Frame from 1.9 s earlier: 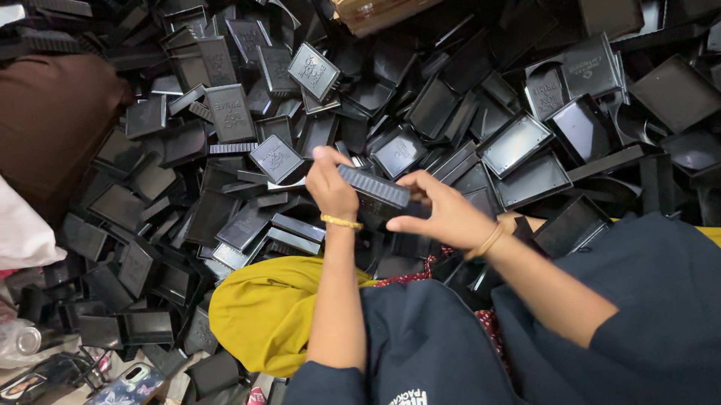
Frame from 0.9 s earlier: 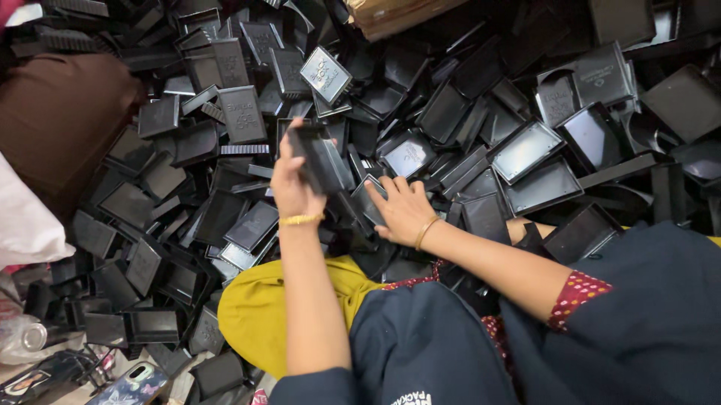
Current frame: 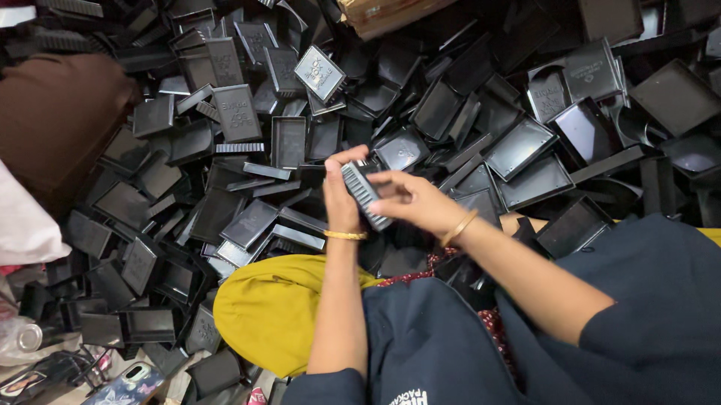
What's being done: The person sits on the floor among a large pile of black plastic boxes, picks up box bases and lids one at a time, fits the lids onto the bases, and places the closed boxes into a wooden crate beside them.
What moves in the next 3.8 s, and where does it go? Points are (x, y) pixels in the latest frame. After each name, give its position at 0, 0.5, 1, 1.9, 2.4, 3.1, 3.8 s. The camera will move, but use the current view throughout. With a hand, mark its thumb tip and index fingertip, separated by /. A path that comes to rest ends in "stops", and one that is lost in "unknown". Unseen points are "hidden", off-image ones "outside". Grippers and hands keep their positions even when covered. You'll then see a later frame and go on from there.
black plastic box half: (370, 194) (366, 169) hidden hidden hidden hidden hidden
black plastic box base: hidden hidden (334, 136) (382, 177) (374, 198) hidden hidden
black ribbed box lid: hidden hidden hidden (396, 169) (377, 188) hidden hidden
left hand: (328, 161)/(358, 158) (314, 153)/(332, 157) (342, 143)/(325, 132) (360, 149)/(381, 125) (324, 151)/(352, 167) (267, 117)/(219, 85) (345, 171)/(350, 125)
right hand: (377, 206)/(369, 179) (384, 175)/(394, 154) (434, 117)/(419, 109) (398, 167)/(404, 141) (385, 213)/(385, 193) (428, 150)/(388, 117) (387, 168)/(418, 125)

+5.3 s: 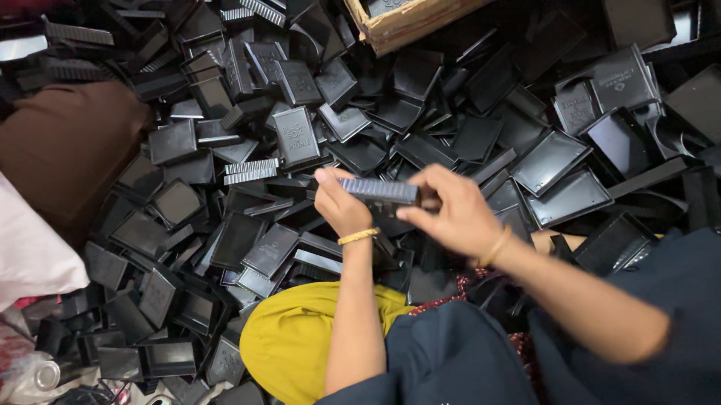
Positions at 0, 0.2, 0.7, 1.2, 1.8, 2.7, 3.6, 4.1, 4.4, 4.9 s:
black plastic box base: (381, 205) outside hidden hidden hidden hidden hidden hidden hidden hidden
black ribbed box lid: (380, 191) outside hidden hidden hidden hidden hidden hidden hidden hidden
black plastic box base: hidden hidden (338, 159) (391, 195) (404, 211) hidden hidden hidden hidden hidden
black ribbed box lid: hidden hidden (419, 164) (422, 180) (408, 199) hidden hidden hidden hidden hidden
black plastic box base: hidden hidden hidden (318, 184) (318, 184) (337, 171) (406, 185) (395, 189) (388, 191) (394, 209)
black ribbed box lid: hidden hidden hidden hidden hidden hidden (423, 162) (406, 175) (397, 184) (395, 197)
left hand: (320, 170)/(352, 180) (314, 123)/(293, 115) (351, 171)/(328, 138) (358, 164)/(386, 148) (366, 160)/(390, 168) (358, 177)/(327, 156) (379, 158)/(397, 136) (367, 160)/(385, 137) (352, 162)/(373, 141) (350, 166)/(368, 175)
right hand: (402, 213)/(411, 191) (511, 21)/outside (425, 178)/(425, 153) (415, 211)/(424, 155) (417, 211)/(401, 201) (473, 135)/(499, 114) (419, 196)/(436, 146) (410, 196)/(415, 151) (404, 211)/(403, 171) (412, 213)/(404, 197)

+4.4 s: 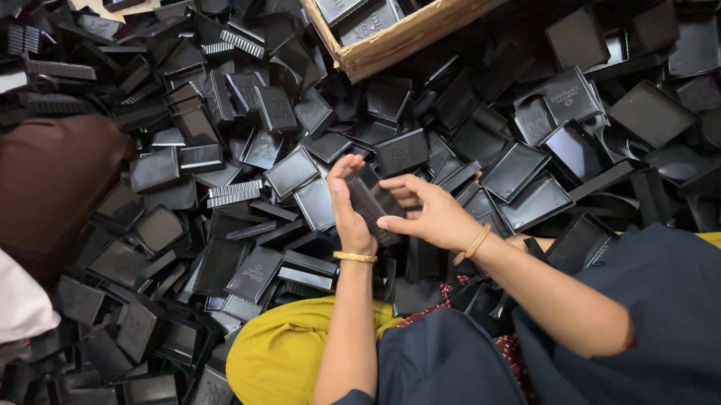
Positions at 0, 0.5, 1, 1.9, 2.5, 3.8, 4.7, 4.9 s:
black plastic box base: (370, 207) (377, 224) (387, 32) hidden hidden hidden hidden hidden
black ribbed box lid: (377, 200) (377, 213) (389, 26) hidden hidden hidden hidden hidden
black plastic box base: hidden hidden hidden (373, 199) (389, 210) hidden hidden hidden
black plastic box base: hidden hidden hidden hidden hidden (340, 180) (398, 190) (407, 189)
black ribbed box lid: hidden hidden hidden hidden hidden (471, 227) (409, 186) (422, 186)
left hand: (333, 181)/(353, 161) (332, 185)/(350, 193) (373, 137)/(379, 133) (351, 180)/(364, 161) (368, 176)/(387, 174) (337, 209)/(343, 183) (386, 179)/(392, 161) (412, 203)/(398, 179)
right hand: (386, 226)/(383, 187) (394, 227)/(385, 213) (460, 40)/(450, 23) (385, 224)/(396, 196) (397, 212)/(384, 194) (466, 234)/(464, 205) (394, 209)/(409, 149) (408, 200)/(431, 154)

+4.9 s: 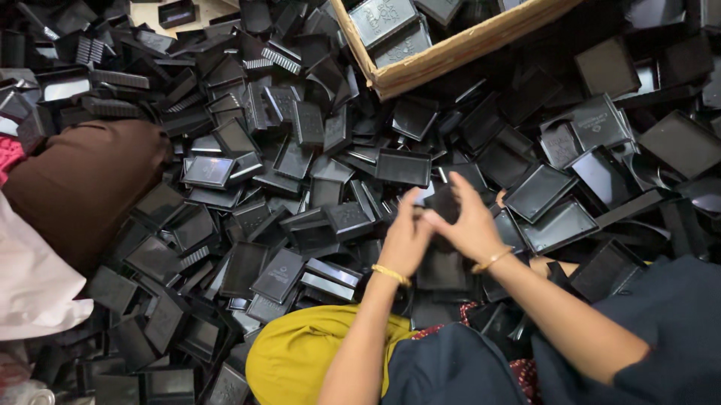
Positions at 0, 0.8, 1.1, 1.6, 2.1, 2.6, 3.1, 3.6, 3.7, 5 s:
black plastic box base: (428, 205) (401, 205) (411, 196) (411, 238) (464, 32) hidden hidden hidden hidden hidden
black ribbed box lid: (443, 202) (436, 205) (420, 192) (415, 226) (464, 29) hidden hidden hidden hidden hidden
black plastic box base: hidden hidden hidden hidden hidden hidden (389, 183) (415, 223) (416, 214) (412, 142)
black plastic box lid: hidden hidden hidden hidden hidden hidden (469, 173) (435, 197) (447, 187) (415, 132)
left hand: (433, 218)/(420, 194) (378, 191)/(393, 169) (396, 199)/(404, 173) (387, 191)/(383, 207) (340, 154)/(334, 153) (351, 163)/(324, 136) (384, 187)/(369, 170) (404, 206)/(397, 173) (395, 196)/(398, 170) (358, 174)/(369, 173)
right hand: (428, 216)/(454, 172) (423, 209)/(435, 169) (416, 212)/(423, 179) (412, 241)/(407, 231) (491, 72)/(461, 74) (438, 178)/(424, 146) (460, 200)/(469, 144) (431, 222)/(443, 173) (432, 218)/(451, 166) (429, 141)/(441, 144)

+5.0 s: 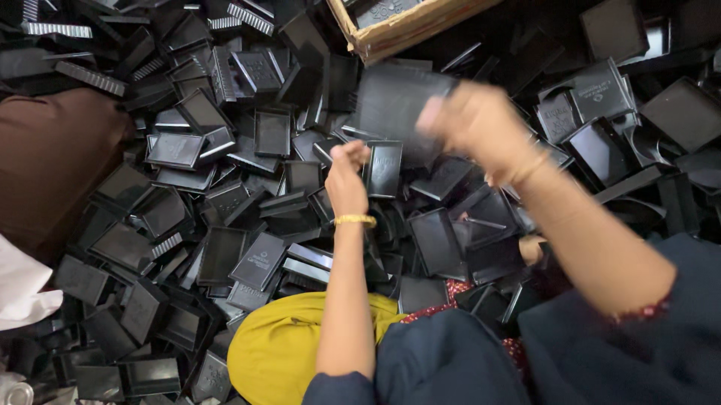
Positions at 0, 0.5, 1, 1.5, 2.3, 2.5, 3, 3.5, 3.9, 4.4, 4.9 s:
black plastic box base: hidden (347, 176) (388, 187) (380, 209) hidden hidden hidden hidden hidden hidden hidden
black ribbed box lid: (442, 180) (427, 180) (399, 179) (381, 196) hidden hidden hidden hidden hidden hidden hidden
black plastic box base: hidden hidden hidden hidden hidden hidden (376, 129) (393, 198) (388, 192) (384, 197) (388, 201)
black ribbed box lid: hidden hidden hidden hidden hidden hidden (438, 140) (403, 177) (428, 164) (428, 172) (399, 195)
left hand: (342, 149)/(355, 147) (336, 171)/(327, 132) (348, 156)/(378, 138) (320, 167)/(353, 184) (388, 148)/(386, 133) (387, 147)/(385, 133) (397, 146)/(393, 142) (382, 155)/(389, 130) (337, 155)/(355, 141) (333, 153)/(354, 135) (345, 158)/(376, 145)
right hand: (419, 113)/(432, 116) (431, 205)/(446, 188) (400, 209)/(406, 164) (405, 224)/(413, 202) (437, 132)/(439, 113) (413, 153)/(420, 115) (434, 159)/(447, 119) (422, 201)/(415, 159) (424, 195)/(431, 148) (435, 202)/(441, 154) (405, 229)/(404, 184)

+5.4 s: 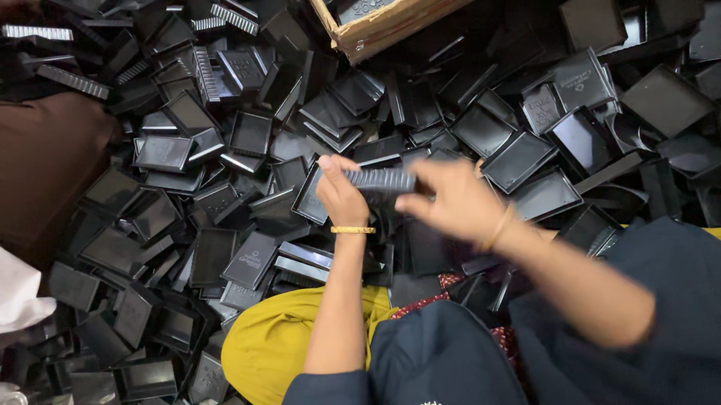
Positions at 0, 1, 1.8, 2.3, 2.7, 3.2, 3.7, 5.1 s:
black plastic box base: hidden (384, 175) (388, 197) (351, 124) hidden hidden hidden hidden
black ribbed box lid: hidden (400, 171) (393, 180) (353, 107) hidden hidden hidden hidden
black plastic box base: hidden hidden hidden hidden (350, 188) (320, 150) (360, 188) (366, 178)
black ribbed box lid: hidden hidden hidden hidden hidden (424, 113) (381, 170) (379, 171)
left hand: (326, 158)/(354, 166) (354, 149)/(373, 131) (350, 150)/(358, 164) (305, 151)/(304, 151) (338, 176)/(330, 170) (321, 179)/(295, 124) (346, 159)/(351, 143) (336, 159)/(361, 139)
right hand: (399, 206)/(407, 179) (410, 190)/(411, 150) (411, 188)/(402, 188) (375, 117)/(393, 111) (455, 100)/(449, 32) (464, 138)/(446, 119) (384, 213)/(379, 155) (378, 207)/(394, 163)

